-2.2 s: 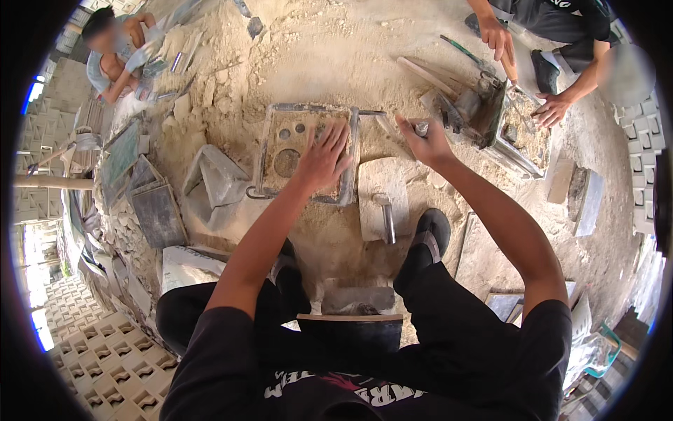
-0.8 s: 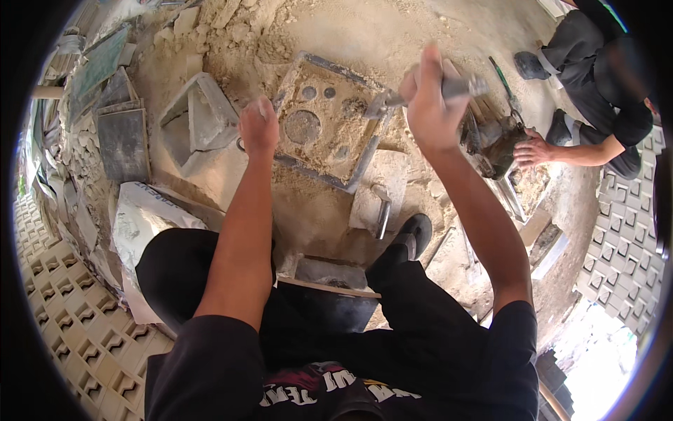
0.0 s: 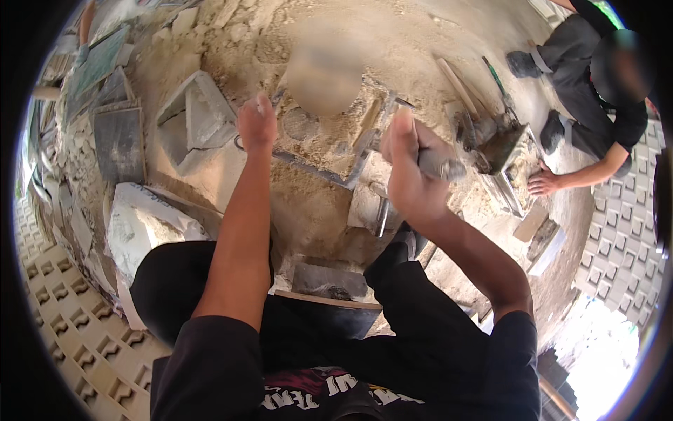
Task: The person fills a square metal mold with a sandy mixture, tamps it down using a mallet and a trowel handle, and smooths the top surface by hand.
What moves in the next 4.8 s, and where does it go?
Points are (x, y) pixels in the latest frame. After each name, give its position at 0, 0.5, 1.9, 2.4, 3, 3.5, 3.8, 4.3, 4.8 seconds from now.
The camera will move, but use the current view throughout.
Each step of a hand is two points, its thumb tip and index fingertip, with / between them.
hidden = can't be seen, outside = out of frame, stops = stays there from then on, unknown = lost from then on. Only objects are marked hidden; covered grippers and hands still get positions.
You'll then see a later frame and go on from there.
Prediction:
metal tamper with flat head: (412, 156) (390, 185) (360, 175) (297, 139) (260, 98) (287, 63) (301, 35) (314, 25) (310, 30)
left hand: (262, 95)/(258, 100) (260, 94)/(257, 103) (261, 98)/(270, 103) (256, 106)/(275, 101) (253, 108)/(273, 104) (256, 107)/(270, 105) (268, 100)/(278, 116) (273, 98)/(276, 115) (272, 98)/(274, 112)
right hand: (389, 115)/(396, 160) (350, 164)/(372, 187) (354, 182)/(373, 189) (279, 107)/(299, 138) (267, 37)/(271, 81) (279, 3)/(285, 36) outside/(311, 10) outside/(331, 13) outside

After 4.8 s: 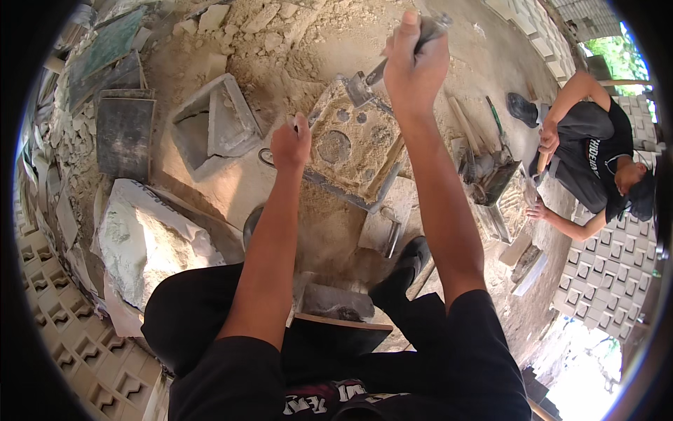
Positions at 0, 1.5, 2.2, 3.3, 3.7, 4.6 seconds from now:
metal tamper with flat head: (384, 67) (405, 138) (405, 177) (398, 134) (380, 123) (392, 121)
left hand: (303, 116)/(299, 129) (306, 117)/(302, 128) (307, 117)/(302, 129) (302, 118)/(299, 111) (300, 117)/(299, 112) (325, 132)/(324, 108)
right hand: (403, 20)/(401, 42) (422, 102)/(415, 125) (431, 139)/(419, 155) (401, 88)/(406, 123) (372, 87)/(380, 114) (393, 92)/(403, 120)

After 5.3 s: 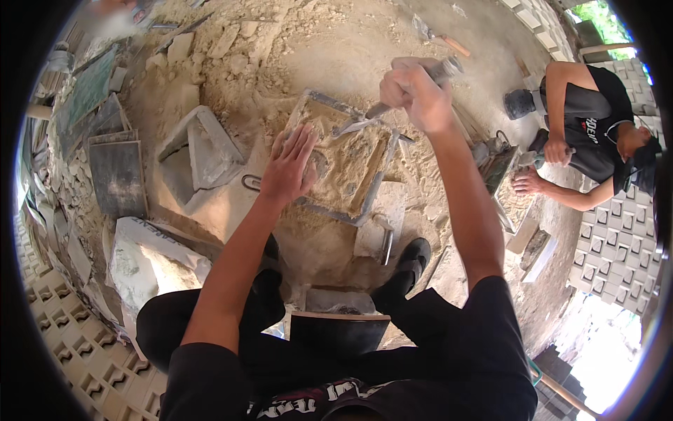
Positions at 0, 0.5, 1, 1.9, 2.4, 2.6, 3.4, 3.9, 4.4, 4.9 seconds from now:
metal tamper with flat head: (383, 107) (380, 102) (443, 139) (429, 153) stops
flat rectangular trowel with metal handle: (381, 222) (381, 222) (381, 222) (381, 222) (422, 223) (460, 203) (373, 42) (327, 24) (313, 62) (291, 71)
left hand: (311, 162)/(310, 130) (301, 161)/(299, 129) (323, 170)/(316, 139) (346, 183)/(337, 151) (360, 171)/(350, 138) (351, 155)/(334, 124) (319, 117)/(297, 99) (320, 119)/(297, 103) (318, 115)/(297, 99) (305, 110)/(279, 89)
right hand: (390, 67)/(409, 94) (393, 49)/(403, 77) (512, 160)/(491, 145) (370, 209)/(383, 216) (416, 199)/(429, 202) (453, 178)/(468, 181) (371, 48)/(383, 50) (316, 40)/(322, 33) (301, 85)/(308, 77) (280, 100)/(287, 91)

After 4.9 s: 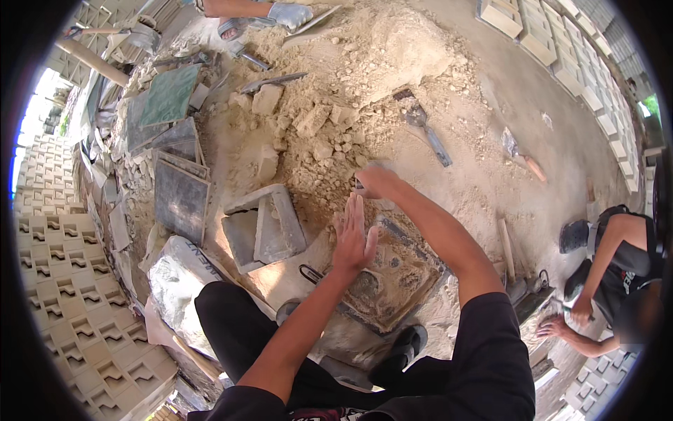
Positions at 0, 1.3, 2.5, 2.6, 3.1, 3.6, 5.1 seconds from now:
flat rectangular trowel with metal handle: (373, 179) (458, 285) (497, 294) (497, 295) (491, 308) (495, 310) (487, 315)
left hand: (376, 228)/(358, 198) (370, 235)/(366, 213) (408, 272)/(419, 247) (397, 261)/(403, 233) (381, 280)/(375, 248) (410, 267)/(419, 240) (398, 276)/(391, 244)
right hand: (356, 194)/(365, 183) (428, 279)/(437, 272) (492, 292)/(506, 285) (492, 292)/(506, 287) (486, 304)/(499, 296) (491, 308)/(502, 303) (487, 313)/(496, 306)

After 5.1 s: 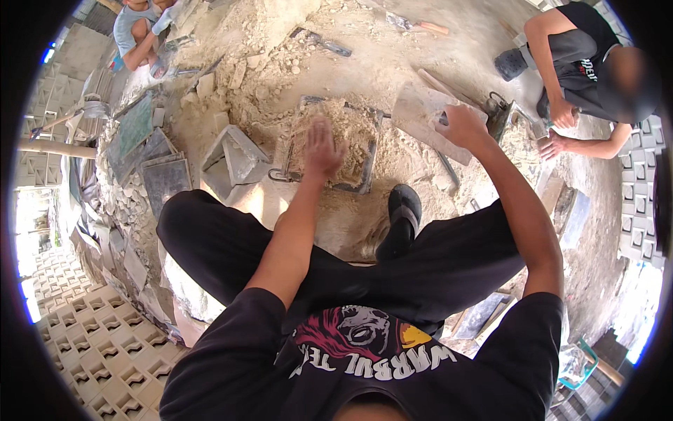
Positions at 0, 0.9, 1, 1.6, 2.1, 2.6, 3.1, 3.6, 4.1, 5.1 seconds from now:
flat rectangular trowel with metal handle: (435, 122) (430, 128) (429, 123) (358, 85) (334, 69) (364, 86) (435, 102) (438, 116) (438, 113) (429, 103)
left hand: (346, 140)/(325, 117) (362, 128)/(354, 103) (360, 124)/(351, 100) (324, 116)/(302, 100) (324, 116)/(301, 98) (295, 112)/(289, 104) (349, 132)/(322, 112) (383, 131)/(378, 106) (336, 120)/(332, 101) (348, 145)/(343, 122)
right hand: (439, 126)/(448, 121) (430, 130)/(442, 124) (431, 126)/(443, 121) (342, 87)/(351, 81) (320, 71)/(329, 67) (368, 103)/(369, 96) (425, 114)/(435, 105) (440, 119)/(449, 115) (438, 114)/(449, 109) (428, 106)/(439, 99)

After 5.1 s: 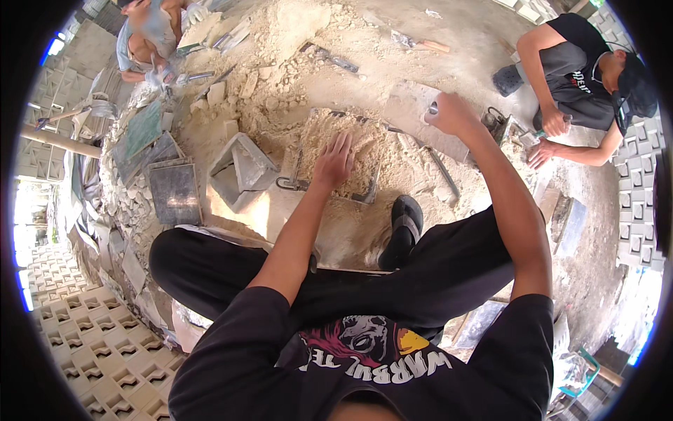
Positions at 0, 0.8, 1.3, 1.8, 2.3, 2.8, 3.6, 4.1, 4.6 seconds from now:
flat rectangular trowel with metal handle: (429, 116) (428, 119) (445, 140) (436, 138) (442, 142) (423, 159) (410, 168) stops
block-shaped mallet: hidden hidden hidden hidden hidden (448, 130) (448, 130) (446, 130) (402, 120)
left hand: (352, 156)/(347, 134) (349, 164)/(330, 139) (369, 166)/(364, 138) (355, 167)/(352, 144) (340, 146)/(322, 127) (363, 138)/(349, 115) (393, 137)/(389, 119) (374, 124)/(370, 106) (296, 140)/(293, 144)
right hand: (428, 118)/(438, 111) (428, 119)/(440, 112) (447, 141)/(457, 134) (438, 140)/(448, 132) (442, 142)/(452, 139) (428, 162)/(434, 159) (452, 136)/(461, 137) (455, 135)/(458, 133) (413, 117)/(423, 115)

